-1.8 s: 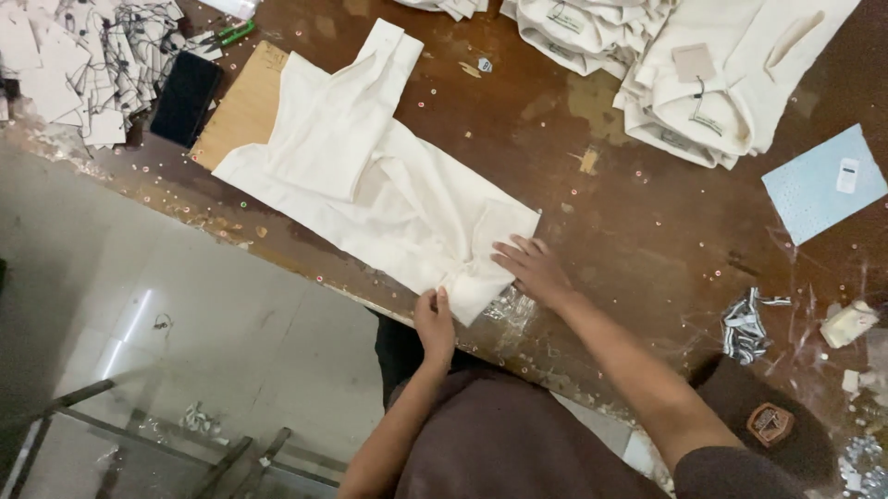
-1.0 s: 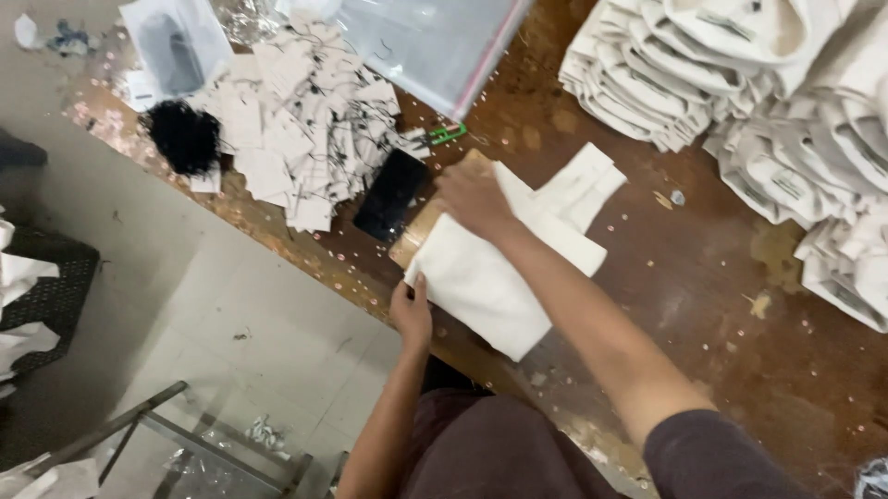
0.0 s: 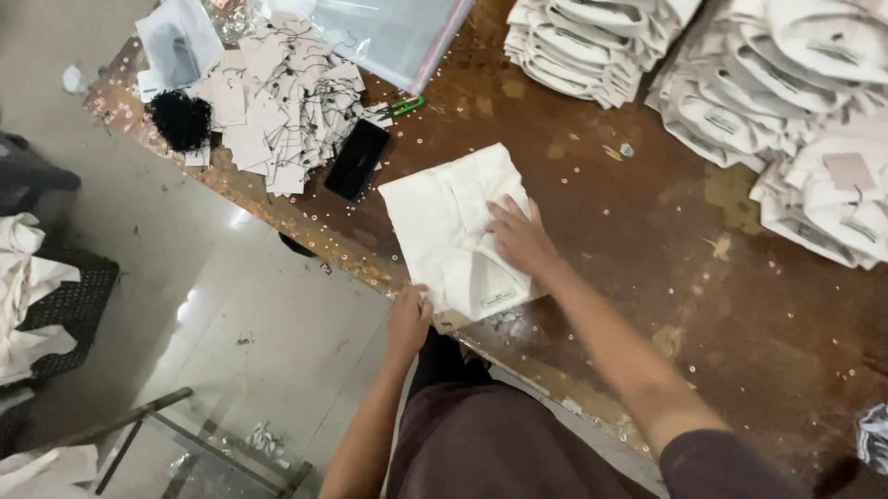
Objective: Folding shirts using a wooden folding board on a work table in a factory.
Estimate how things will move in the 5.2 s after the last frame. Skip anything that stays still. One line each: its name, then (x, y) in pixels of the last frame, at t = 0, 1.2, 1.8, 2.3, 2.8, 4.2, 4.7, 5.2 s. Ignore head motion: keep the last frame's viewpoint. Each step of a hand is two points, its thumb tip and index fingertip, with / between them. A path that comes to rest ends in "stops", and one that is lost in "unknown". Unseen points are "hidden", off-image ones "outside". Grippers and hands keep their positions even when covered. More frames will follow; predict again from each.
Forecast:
cream collared shirt: (461, 233) (468, 205) (428, 128) (459, 151) (484, 169) (489, 207) stops
wooden folding board: (465, 317) (672, 283) stops
paper hang tag with black string: hidden hidden hidden (292, 46) (460, 219) hidden hidden hidden
left hand: (428, 304)/(425, 298) (426, 260)/(419, 272) (271, 57)/(263, 42) (302, 52)/(305, 48) (447, 214)/(453, 208) (482, 239)/(484, 242) (488, 262)/(499, 241) (494, 283)/(519, 263)
right hand: (500, 242)/(495, 233) (470, 267)/(473, 238) (392, 181)/(401, 156) (428, 210)/(435, 184) (508, 258)/(504, 260) (478, 308)/(478, 297) (482, 316)/(487, 308) (504, 288)/(497, 290)

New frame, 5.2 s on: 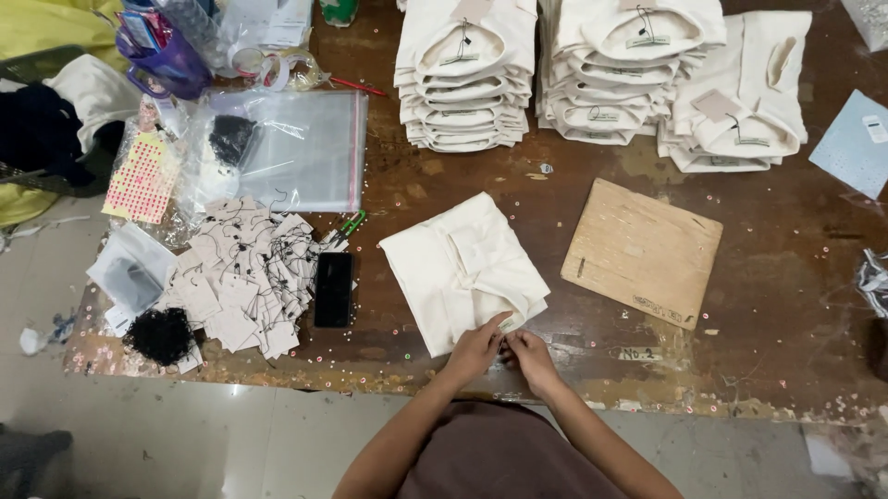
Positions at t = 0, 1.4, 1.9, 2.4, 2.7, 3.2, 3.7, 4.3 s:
cream collared shirt: (463, 273) (461, 271) (464, 275) (463, 273) (458, 267) (449, 267) (448, 158) (457, 18)
paper hang tag with black string: hidden (500, 361) (499, 357) (513, 340) (483, 332) (450, 3) stops
left hand: (499, 339)/(510, 311) (501, 330)/(510, 307) (514, 338)/(514, 320) (514, 329)/(518, 317) (486, 332)/(490, 323) (432, 312)/(416, 323) (402, 163)/(395, 141) (386, 69)/(383, 56)
right hand: (509, 335)/(504, 339) (506, 325)/(501, 331) (511, 337)/(509, 335) (511, 349)/(516, 346) (495, 343)/(514, 323) (486, 263)/(492, 238) (486, 122)/(500, 126) (530, 19)/(553, 17)

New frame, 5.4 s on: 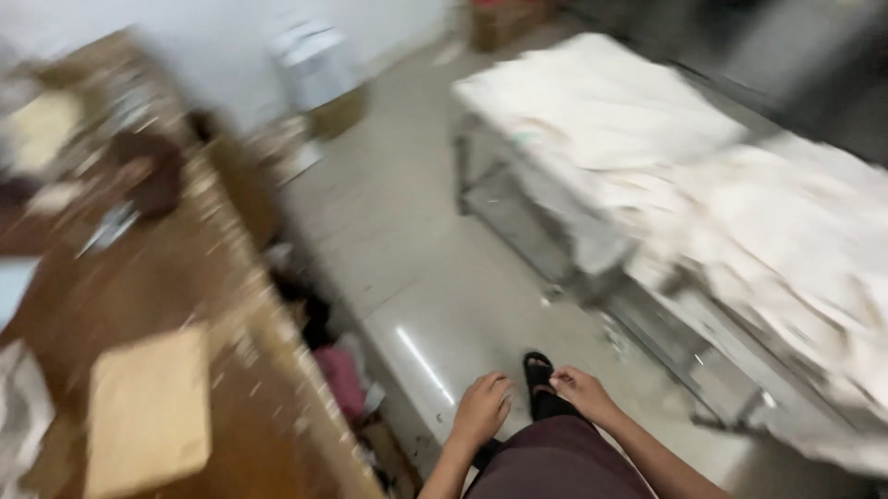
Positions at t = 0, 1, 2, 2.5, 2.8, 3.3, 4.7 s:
cream collared shirt: hidden outside (397, 328) (213, 389) (246, 485) (229, 483) outside
wooden folding board: (148, 412) (148, 412) (148, 412) (148, 412) (148, 412) (148, 412) (33, 397)
left hand: (511, 397)/(515, 383) (769, 244)/(768, 244) (378, 437)/(373, 431) outside outside outside outside
right hand: (554, 381)/(553, 385) outside (427, 249)/(427, 247) outside outside (148, 460)/(130, 454) (80, 305)/(87, 306)

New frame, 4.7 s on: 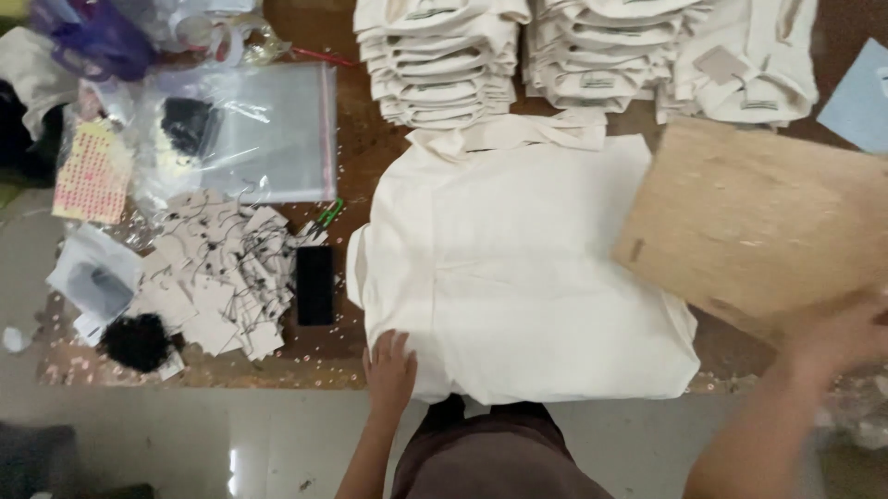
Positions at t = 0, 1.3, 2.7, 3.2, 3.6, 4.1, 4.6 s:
cream collared shirt: (524, 263) (534, 271) (559, 240) (546, 248) (541, 252) (554, 231) (545, 213)
wooden folding board: (756, 229) (387, 262) stops
left hand: (415, 352)/(411, 334) (422, 415)/(423, 402) (373, 380)/(348, 365) (385, 381)/(367, 383) (442, 348)/(446, 334) (426, 290)/(422, 287) (428, 156)/(404, 144)
right hand: (841, 297)/(830, 295) (631, 393)/(601, 377) (718, 278)/(722, 284) (600, 331)/(612, 307) (518, 207)/(516, 184) (659, 299)/(649, 272) (618, 143)/(626, 122)

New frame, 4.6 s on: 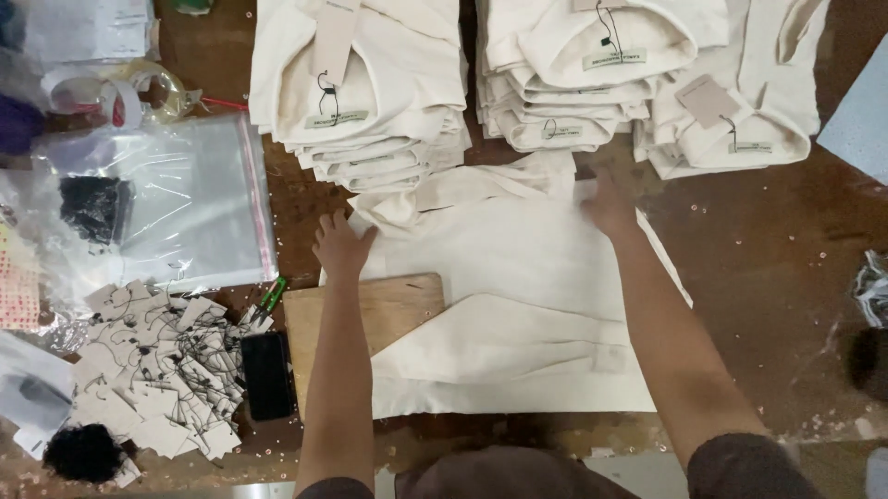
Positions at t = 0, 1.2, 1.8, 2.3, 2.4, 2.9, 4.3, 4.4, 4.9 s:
cream collared shirt: (506, 291) (474, 421) (467, 439) (468, 427) (479, 417) (522, 396) (432, 406) (408, 418) (337, 413)
left hand: (372, 232)/(343, 218) (360, 379)/(353, 368) (357, 417)/(373, 394) (383, 418)/(374, 400) (434, 419)/(426, 391) (579, 406)/(557, 373) (550, 458)/(524, 438) (477, 460)/(472, 436) (318, 456)/(318, 455)
right hand: (586, 203)/(596, 176) (499, 374)/(511, 329) (397, 329)/(432, 293) (399, 355)/(398, 328) (395, 339)/(398, 306) (724, 338)/(737, 312) (523, 383)/(513, 375) (455, 388)/(448, 378) (311, 342)/(318, 310)

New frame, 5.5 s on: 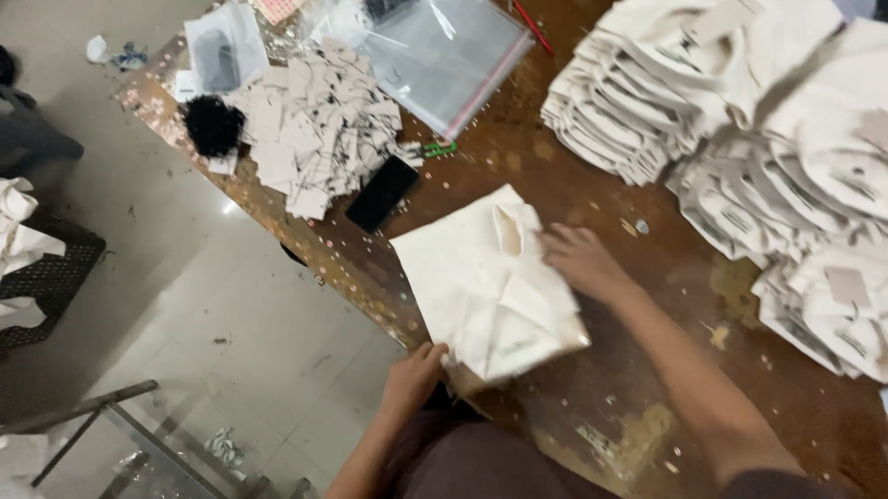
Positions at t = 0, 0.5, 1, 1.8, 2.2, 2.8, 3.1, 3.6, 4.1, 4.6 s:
cream collared shirt: (486, 284) (500, 299) (505, 291) (455, 221) (456, 197) (492, 206) (494, 225) (493, 231) (493, 249) (490, 251)
wooden folding board: (534, 363) (530, 340) (648, 380) (665, 374) stops
paper hang tag with black string: hidden hidden hidden hidden (300, 112) (463, 271) (523, 329) (509, 331) (493, 337) (486, 342)
left hand: (432, 364)/(440, 355) (473, 359)/(458, 347) (484, 346)/(474, 344) (322, 188)/(313, 172) (310, 126)/(309, 109) (468, 257)/(477, 255) (478, 311)/(493, 290) (482, 311)/(489, 301) (492, 332)/(504, 322) (487, 312)/(490, 312)
right hand: (554, 265)/(540, 252) (537, 353)/(535, 355) (687, 442)/(702, 449) (408, 249)/(427, 224) (408, 232)/(427, 210) (469, 282)/(475, 274) (577, 325)/(571, 334) (510, 330)/(513, 327) (496, 331)/(492, 326) (488, 338)/(495, 324)

